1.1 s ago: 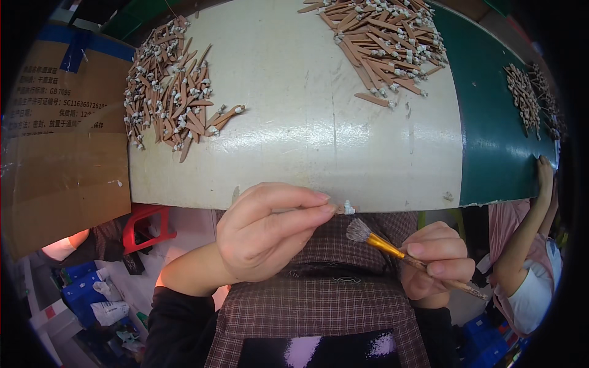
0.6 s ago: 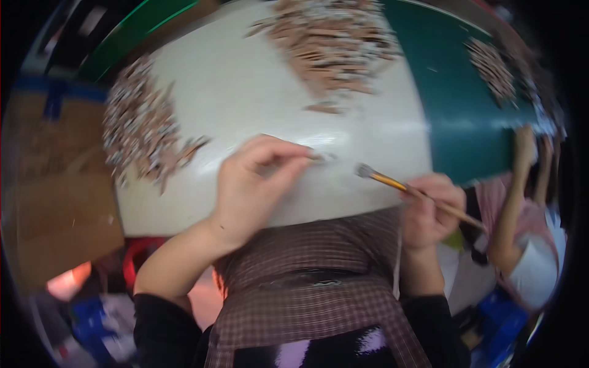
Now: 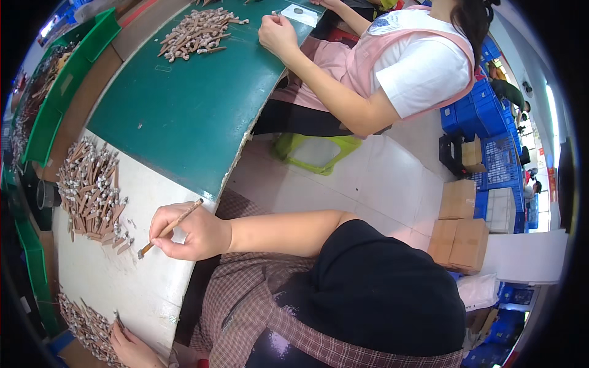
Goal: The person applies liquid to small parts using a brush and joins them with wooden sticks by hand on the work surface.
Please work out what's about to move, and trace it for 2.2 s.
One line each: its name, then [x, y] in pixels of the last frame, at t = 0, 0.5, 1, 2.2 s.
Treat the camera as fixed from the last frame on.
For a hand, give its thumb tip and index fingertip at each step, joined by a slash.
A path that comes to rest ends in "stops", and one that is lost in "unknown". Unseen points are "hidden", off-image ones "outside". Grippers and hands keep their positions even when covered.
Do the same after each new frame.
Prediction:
wooden brush with gold ferrule: [171, 227] [166, 217] [169, 210] [165, 196]
left hand: [126, 328]/[115, 323] [122, 330]/[115, 324] [124, 324]/[120, 321] [230, 332]/[234, 327]
right hand: [160, 243]/[159, 237] [156, 233]/[156, 226] [160, 224]/[161, 221] [158, 202]/[157, 198]

